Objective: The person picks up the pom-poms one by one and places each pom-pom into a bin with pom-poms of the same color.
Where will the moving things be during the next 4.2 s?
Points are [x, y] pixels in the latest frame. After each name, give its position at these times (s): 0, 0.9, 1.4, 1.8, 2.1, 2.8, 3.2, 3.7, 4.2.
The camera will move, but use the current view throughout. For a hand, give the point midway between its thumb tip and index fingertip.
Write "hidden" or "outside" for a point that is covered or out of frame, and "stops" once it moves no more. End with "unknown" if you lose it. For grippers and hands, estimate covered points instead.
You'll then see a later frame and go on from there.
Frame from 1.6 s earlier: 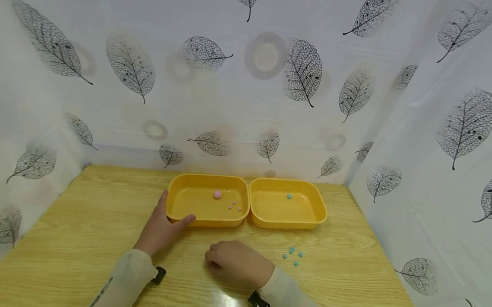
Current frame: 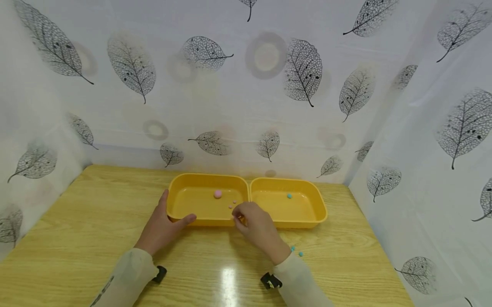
right hand: [233, 219] [237, 214] [237, 212] [238, 203] [237, 198] [236, 203] [236, 200] [255, 204] [262, 209]

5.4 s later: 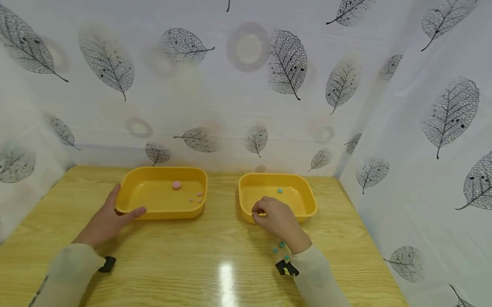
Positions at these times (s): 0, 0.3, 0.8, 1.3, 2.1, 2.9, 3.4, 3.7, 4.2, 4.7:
smaller yellow bin: [277, 198] [277, 198] [274, 199] [262, 204] stops
left hand: [129, 196] [125, 195] [176, 189] [222, 211] [227, 208] [227, 209] [227, 209] [227, 209] [224, 205] [226, 205]
right hand: [252, 216] [252, 217] [245, 219] [233, 227] [279, 251] [270, 250] [265, 220] [265, 214] [262, 213] [261, 215]

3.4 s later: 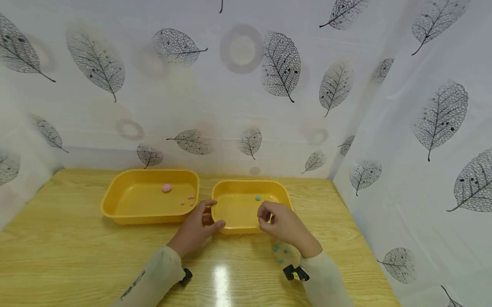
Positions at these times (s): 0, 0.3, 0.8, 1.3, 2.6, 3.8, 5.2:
right hand: [259, 223] [259, 216] [256, 216] [255, 218] [255, 218] [237, 203] [267, 213]

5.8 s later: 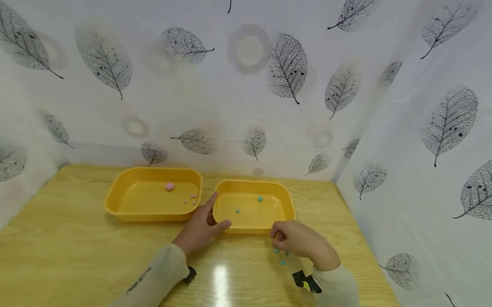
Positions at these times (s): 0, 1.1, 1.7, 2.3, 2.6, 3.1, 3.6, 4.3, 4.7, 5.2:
right hand: [272, 244] [276, 256] [267, 255] [266, 252] [264, 251] [262, 254] [254, 244] [264, 216] stops

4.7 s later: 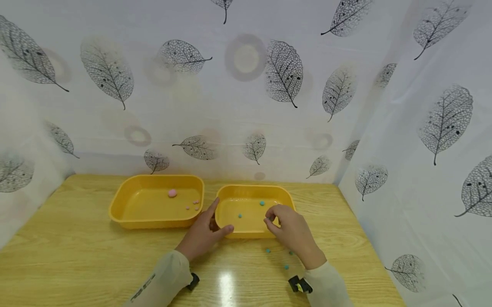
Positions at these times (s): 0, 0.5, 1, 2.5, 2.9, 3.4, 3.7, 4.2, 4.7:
right hand: [266, 222] [265, 221] [261, 216] [246, 215] stops

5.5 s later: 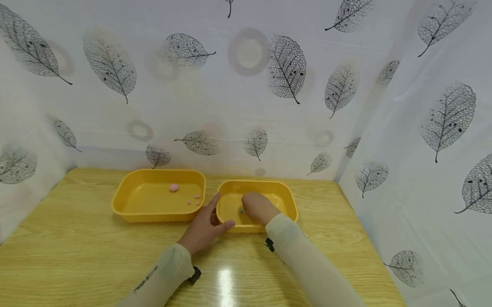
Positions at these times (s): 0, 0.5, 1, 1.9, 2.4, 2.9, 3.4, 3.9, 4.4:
right hand: [246, 210] [246, 213] [258, 217] [270, 248] [269, 250] [266, 253] stops

